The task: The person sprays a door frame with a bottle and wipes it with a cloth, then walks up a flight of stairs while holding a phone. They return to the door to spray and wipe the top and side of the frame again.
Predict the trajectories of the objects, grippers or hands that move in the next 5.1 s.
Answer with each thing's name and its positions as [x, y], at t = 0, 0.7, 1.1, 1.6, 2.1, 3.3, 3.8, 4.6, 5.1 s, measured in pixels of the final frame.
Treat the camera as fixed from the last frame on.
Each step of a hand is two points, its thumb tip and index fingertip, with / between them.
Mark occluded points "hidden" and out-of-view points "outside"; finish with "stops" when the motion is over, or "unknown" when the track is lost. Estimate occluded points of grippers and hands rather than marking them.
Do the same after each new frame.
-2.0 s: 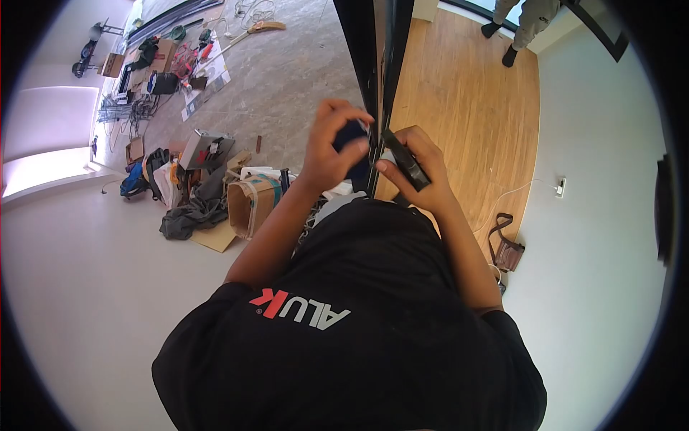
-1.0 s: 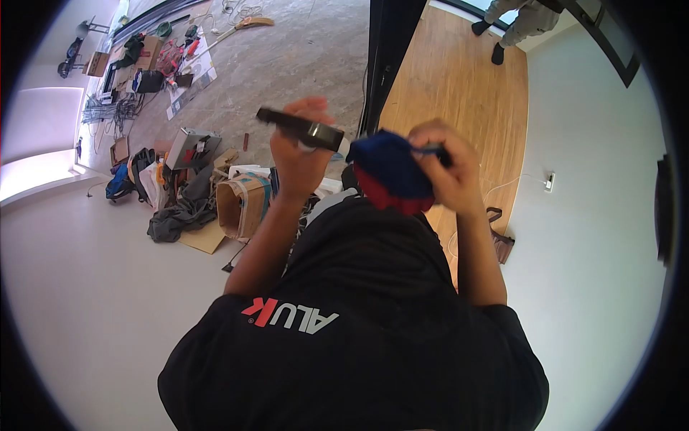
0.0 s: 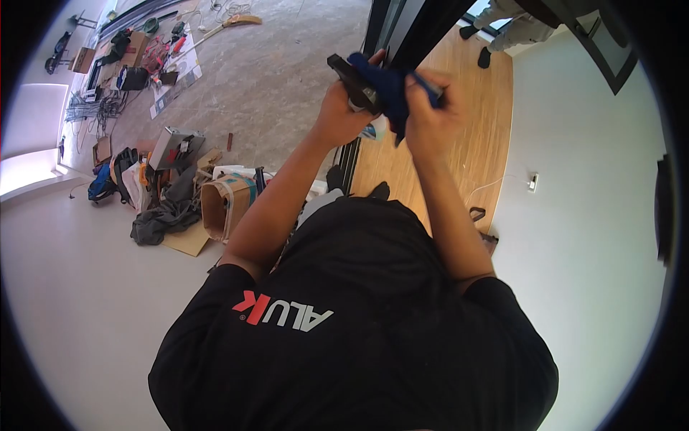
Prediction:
spray bottle with black trigger: [364, 102] [356, 103] [355, 103] [350, 110] [349, 108] [355, 122] [359, 126] [355, 124] [355, 129]
blue, red and grey cloth: [392, 91] [381, 97] [374, 90] [373, 99] [372, 102] [390, 18] [363, 62] [421, 62] [453, 41]
left hand: [382, 109]/[384, 77] [379, 106]/[381, 69] [374, 102]/[377, 69] [369, 104]/[376, 72] [362, 113]/[368, 74] [363, 123]/[375, 77] stops
right hand: [408, 79]/[416, 70] [394, 94]/[399, 88] [381, 99]/[388, 90] [382, 87]/[392, 92] [388, 85]/[396, 91] outside [408, 43]/[442, 31] [453, 34]/outside [491, 1]/outside

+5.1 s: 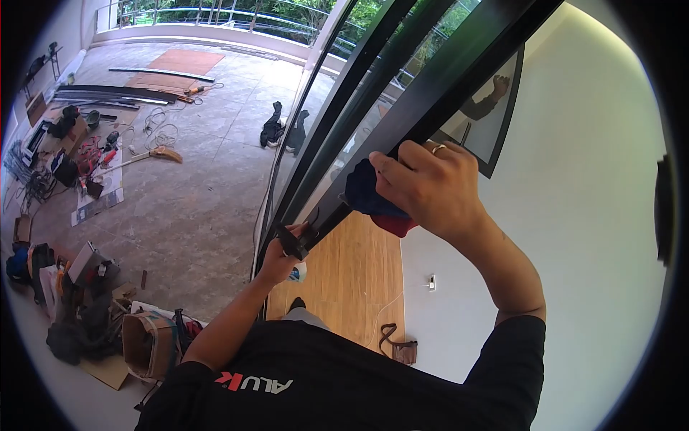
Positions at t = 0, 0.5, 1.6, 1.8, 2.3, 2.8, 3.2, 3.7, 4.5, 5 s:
blue, red and grey cloth: [375, 197] [387, 195] [384, 170] [357, 150] hidden outside hidden hidden hidden outside
left hand: [304, 256]/[307, 223] [304, 258]/[309, 224] [314, 258]/[311, 228] [308, 254]/[302, 225] [315, 250]/[309, 219] [314, 250]/[310, 220] [311, 252]/[309, 222] [311, 248]/[310, 220] [312, 242]/[310, 215] [312, 239]/[310, 212]
right hand: [388, 178]/[380, 159] [398, 156]/[400, 152] [415, 163]/[415, 146] [361, 168]/[421, 155] unknown

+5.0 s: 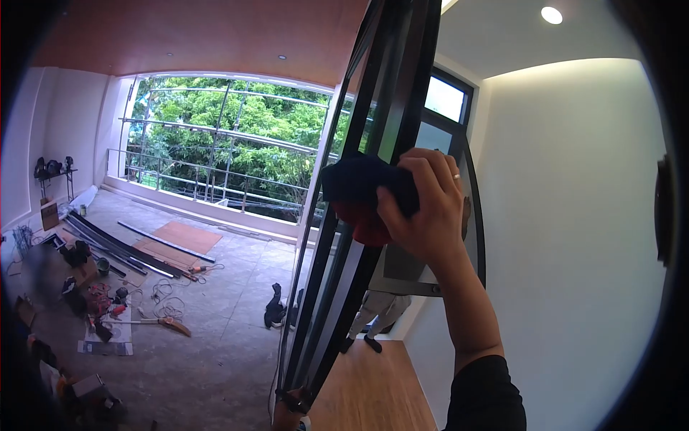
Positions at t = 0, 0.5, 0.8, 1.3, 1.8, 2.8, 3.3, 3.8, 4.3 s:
blue, red and grey cloth: [366, 196] [401, 181] [404, 188] [393, 185] [395, 180] [412, 119] [429, 95] stops
right hand: [390, 188]/[403, 163] [424, 200]/[419, 182] [425, 206]/[422, 189] [419, 201]/[415, 174] [421, 197]/[411, 156] [403, 121]/[402, 94] [413, 96]/[410, 78] [414, 91]/[405, 75] [417, 86]/[407, 74]

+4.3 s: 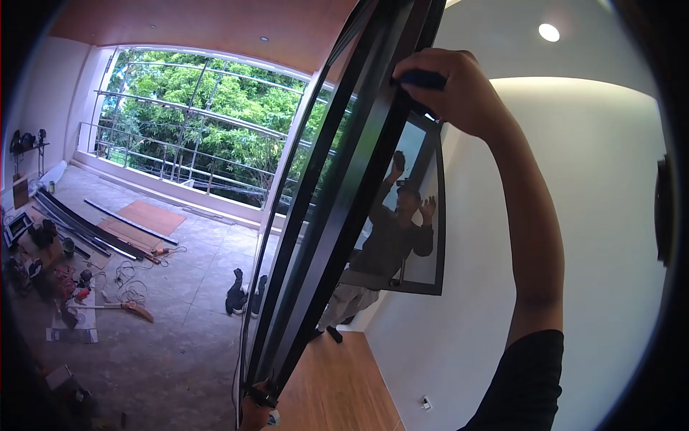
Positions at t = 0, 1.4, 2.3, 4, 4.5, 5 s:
blue, red and grey cloth: [420, 84] outside outside [272, 371] [296, 333] [277, 368]
left hand: [276, 402]/[268, 381] [276, 400]/[269, 378] [277, 399]/[269, 376] [278, 416]/[265, 394] [272, 416]/[259, 394] [273, 411]/[275, 401]
right hand: [409, 77]/[400, 64] outside outside [274, 383]/[274, 371] [295, 339]/[307, 326] [270, 382]/[284, 347]

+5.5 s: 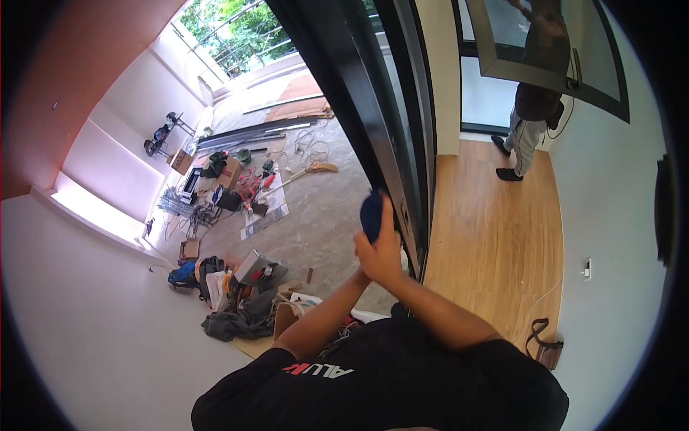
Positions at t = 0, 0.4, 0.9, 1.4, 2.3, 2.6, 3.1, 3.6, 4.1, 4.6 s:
spray bottle with black trigger: hidden hidden [396, 260] [392, 254] [384, 244] [377, 246] [386, 250] [383, 248] [390, 239] [379, 256]
blue, red and grey cloth: [372, 215] [300, 110] [327, 147] [316, 109] [288, 8] outside hidden [327, 21] [412, 226] [474, 246]
right hand: [359, 230]/[381, 190] [291, 159]/[322, 75] [298, 178]/[340, 108] unknown

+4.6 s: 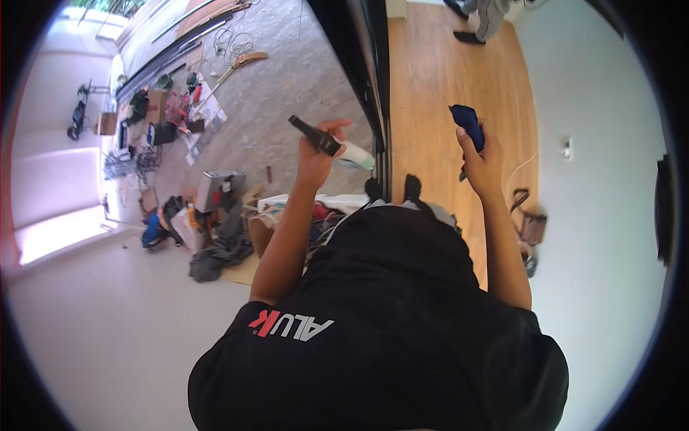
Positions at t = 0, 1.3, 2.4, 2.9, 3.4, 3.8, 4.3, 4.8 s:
spray bottle with black trigger: [342, 151] [371, 177] [440, 164] [442, 157] [403, 124] [398, 140] [426, 124] [448, 98]
blue, red and grey cloth: [467, 127] [397, 140] [445, 121] [434, 71] [379, 105] [384, 94] [379, 96] [373, 82]
left hand: [349, 149]/[346, 124] [348, 164]/[346, 154] [452, 153]/[427, 140] [431, 171]/[384, 126] [371, 172]/outside [347, 232]/outside [404, 208]/outside [446, 160]/outside
right hand: [458, 129]/[462, 121] [395, 146]/[391, 146] [452, 113]/[439, 118] [434, 76]/[430, 56] [371, 126]/[367, 93] [374, 114]/[368, 85] [371, 112]/[374, 94] [370, 96]/[374, 81]

